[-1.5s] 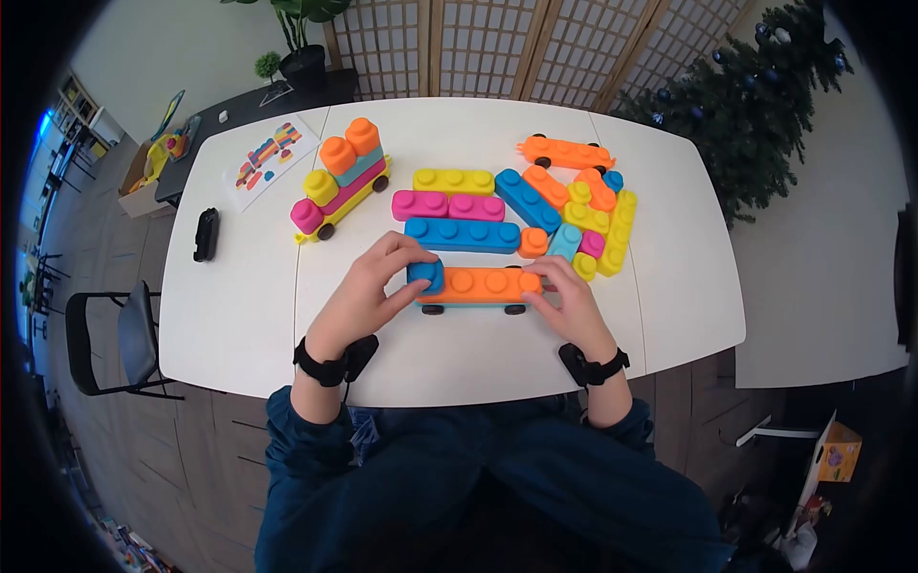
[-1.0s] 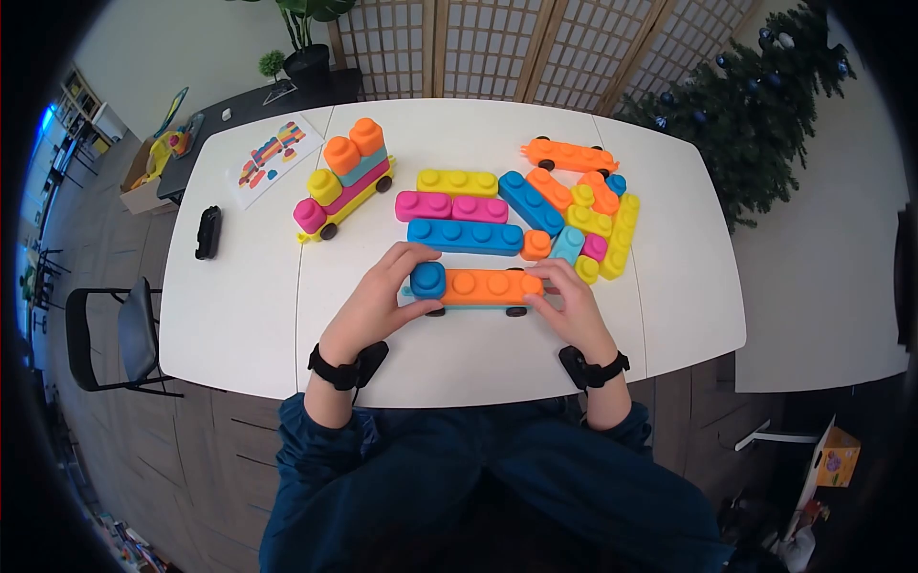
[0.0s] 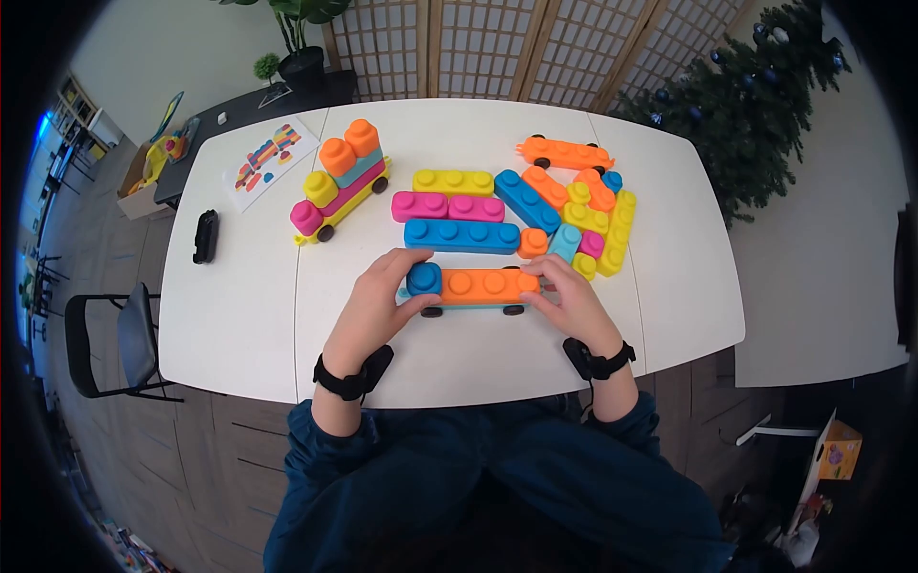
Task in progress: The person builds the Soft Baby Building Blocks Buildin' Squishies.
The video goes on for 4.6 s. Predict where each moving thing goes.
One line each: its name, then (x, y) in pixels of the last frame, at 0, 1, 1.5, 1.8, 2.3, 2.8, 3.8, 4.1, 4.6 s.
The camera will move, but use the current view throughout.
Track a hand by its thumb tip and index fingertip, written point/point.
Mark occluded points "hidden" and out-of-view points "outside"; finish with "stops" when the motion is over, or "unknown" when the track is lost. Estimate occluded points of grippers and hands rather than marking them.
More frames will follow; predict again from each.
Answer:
yellow three-stud block: (453, 180) (452, 181) (476, 175) (499, 261) (492, 278) stops
pink two-stud block: (419, 206) (419, 206) (419, 206) (419, 206) (419, 206) (419, 206) (420, 204) (416, 195) (440, 265)
left hand: (437, 299)/(429, 255) (437, 296)/(426, 264) (435, 292)/(427, 260) (436, 293)/(428, 259) (434, 293)/(428, 258) (434, 292)/(428, 258) (401, 206)/(408, 184) (402, 199)/(401, 179) (420, 274)/(426, 244)
right hand: (524, 293)/(526, 268) (482, 184)/(485, 170) (514, 185)/(518, 165) (545, 268)/(544, 243) (529, 285)/(529, 260) (519, 285)/(509, 260) (527, 285)/(530, 256) stops

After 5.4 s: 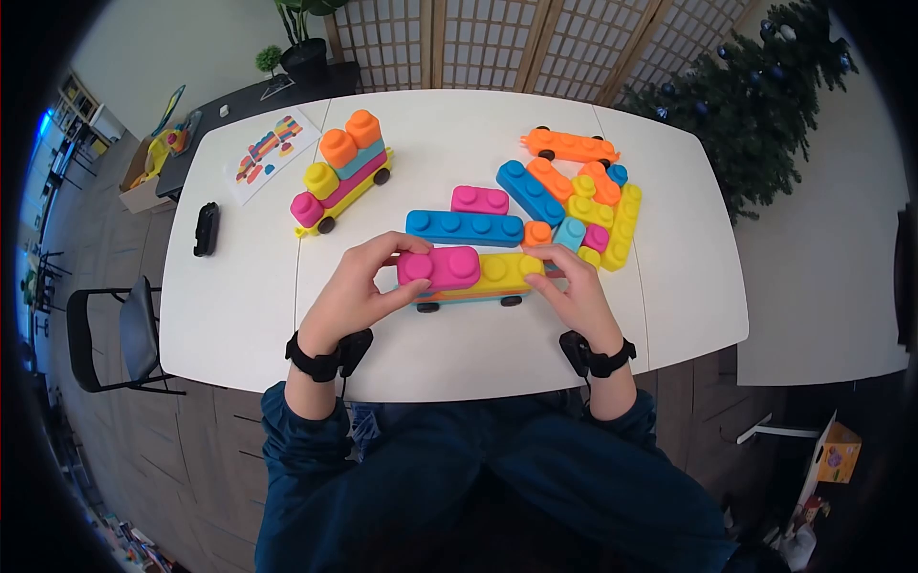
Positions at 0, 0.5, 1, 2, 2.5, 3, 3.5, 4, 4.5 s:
pink two-stud block: (479, 201) (479, 201) (479, 201) (479, 197) (525, 242) (519, 264) (518, 267) stops
long blue four-stud block: (465, 228) (465, 228) (465, 228) (465, 228) (465, 228) (465, 228) (465, 228) (463, 226) (471, 202)
left hand: (422, 281)/(424, 251) (421, 277)/(419, 247) (426, 279)/(418, 232) (429, 280)/(421, 242) stops
right hand: (525, 275)/(526, 248) (525, 276)/(527, 250) (525, 277)/(529, 251) (496, 198)/(498, 184) (550, 239)/(549, 215) (534, 267)/(539, 240) (532, 267)/(538, 241) (510, 231)/(513, 211) (519, 216)/(520, 196)

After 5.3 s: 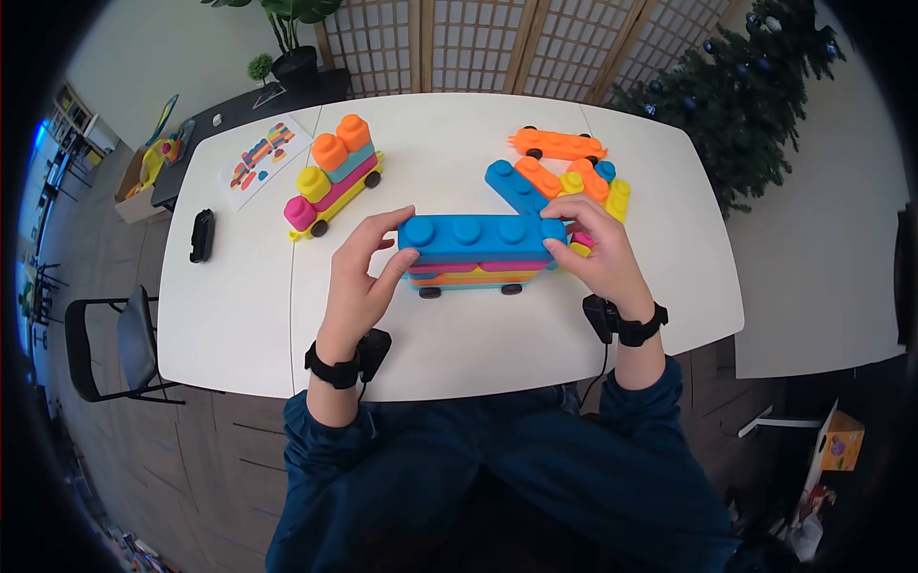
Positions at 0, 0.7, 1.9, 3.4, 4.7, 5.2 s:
teal wagon base with long orange block: (472, 284) (471, 280) (462, 289) (456, 290) (460, 134) (455, 150)
small blue one-stud block: (413, 280) (413, 280) (413, 280) (413, 280) (415, 124) (415, 138)
yellow three-stud block: (488, 275) (488, 275) (488, 275) (488, 275) (476, 124) (469, 138)
pink two-stud block: (443, 268) (443, 268) (443, 268) (443, 268) (432, 113) (432, 126)
pink two-stud block: (512, 266) (512, 266) (512, 266) (512, 266) (497, 112) (487, 125)
long blue four-stud block: (480, 236) (474, 240) (465, 241) (462, 242) (465, 85) (460, 101)
small orange one-stud block: (523, 224) (523, 224) hidden (394, 235) (408, 73) (410, 86)
left hand: (417, 246)/(410, 204) (410, 249)/(403, 217) (398, 251)/(388, 214) (405, 263)/(381, 203) (408, 103)/(397, 66) (408, 115)/(395, 86)
right hand: (544, 242)/(546, 213) (533, 247)/(533, 217) (527, 232)/(532, 216) (528, 269)/(541, 211) (503, 136)/(508, 109) (496, 150)/(499, 135)

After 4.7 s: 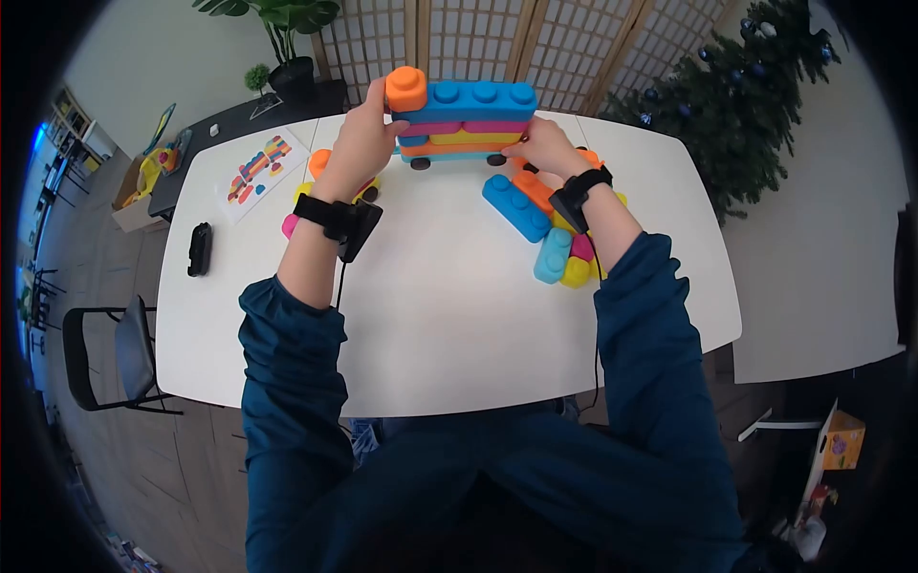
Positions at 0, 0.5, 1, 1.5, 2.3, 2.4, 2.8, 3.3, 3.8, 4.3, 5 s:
teal wagon base with long orange block: (459, 150) (454, 167) stops
yellow three-stud block: (475, 139) (467, 153) stops
pink two-stud block: (495, 127) (485, 141) stops
long blue four-stud block: (463, 100) (458, 116) stops
yellow wagon with stepped blocks: (318, 175) (318, 175) (318, 175) (347, 188) (343, 197) stops
orange wheeled wagon base: (585, 158) (585, 158) (585, 158) (585, 158) (585, 158) (585, 158) (554, 148) (606, 113) (475, 284) (465, 292) (477, 293)
left hand: (407, 118)/(395, 81) (406, 130)/(393, 101) (331, 157)/(317, 120) (319, 184)/(329, 148) (405, 231)/(405, 196) (419, 245)/(419, 212) (407, 259)/(404, 228) (397, 264)/(391, 231) (421, 322)/(400, 250) (428, 322)/(433, 273) (431, 314)/(438, 274)
right hand: (501, 150)/(506, 123) (494, 164)/(497, 149) (500, 169)/(497, 154) (499, 171)/(498, 155) (555, 144)/(556, 125) (564, 152)/(559, 131) (569, 165)/(556, 144) (612, 148)/(620, 115) (498, 296)/(481, 253) (492, 304)/(484, 271) (507, 305)/(505, 271)

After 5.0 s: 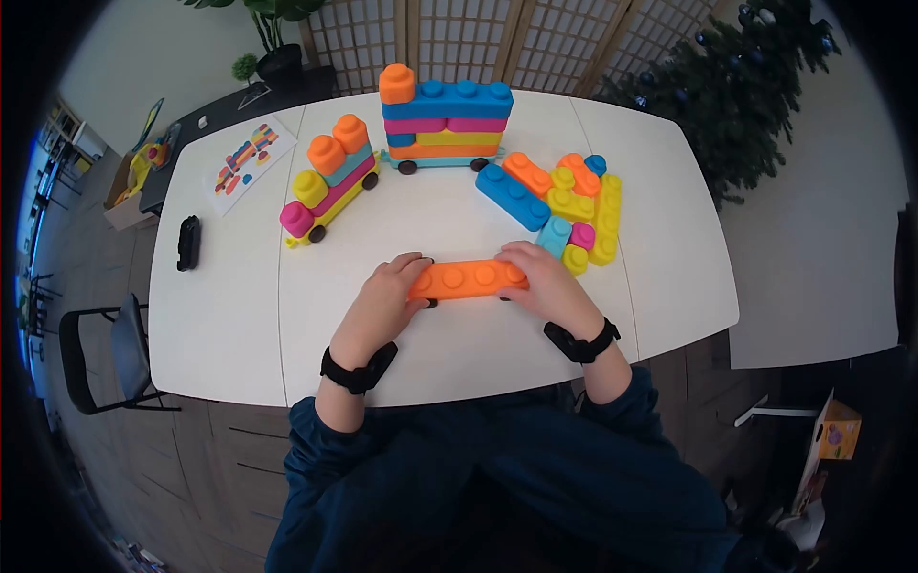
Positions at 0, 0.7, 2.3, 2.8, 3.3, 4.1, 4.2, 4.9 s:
blue three-stud block: (512, 196) (513, 194) (448, 274) stops
small yellow one-stud block: (575, 259) (575, 259) (575, 259) (575, 259) (573, 261) (511, 268) stops
left hand: (423, 300)/(430, 259) (418, 300)/(418, 257) (420, 292)/(421, 257) (420, 290)/(418, 257) (419, 289)/(417, 258) (416, 289)/(417, 255) (416, 288)/(417, 255) (407, 287)/(403, 253)
right hand: (502, 289)/(499, 255) (532, 210)/(544, 195) (483, 282)/(485, 257) (581, 229)/(589, 213) (578, 264)/(583, 247) (513, 274)/(513, 252) stops

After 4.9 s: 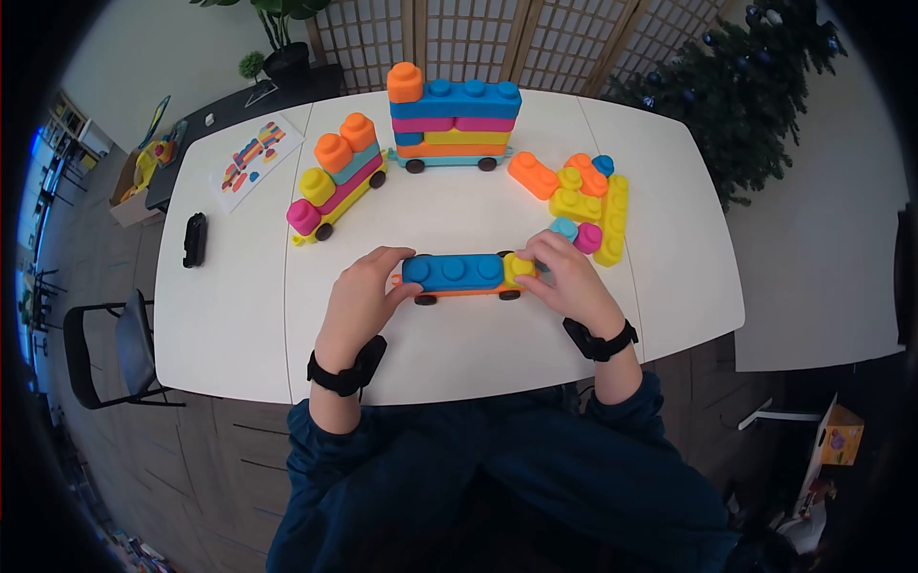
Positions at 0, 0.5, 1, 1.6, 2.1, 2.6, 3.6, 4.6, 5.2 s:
blue three-stud block: (453, 272) (453, 273) (449, 277) (451, 274) (448, 288) stops
light teal two-stud block: (564, 229) (551, 251) stops
orange two-stud block: (534, 175) (534, 175) (532, 174) (512, 190) (443, 265) stops
orange two-stud block: (588, 173) (588, 173) (588, 173) (588, 173) (588, 173) (588, 173) (588, 173) (592, 162) (507, 262)
right hand: (520, 277)/(524, 255) (536, 247)/(544, 229) (546, 181)/(555, 173) (538, 197)/(544, 181) (468, 271)/(465, 245) (456, 275)/(455, 244) (459, 274)/(457, 243) (602, 172)/(612, 164) (532, 263)/(533, 240)

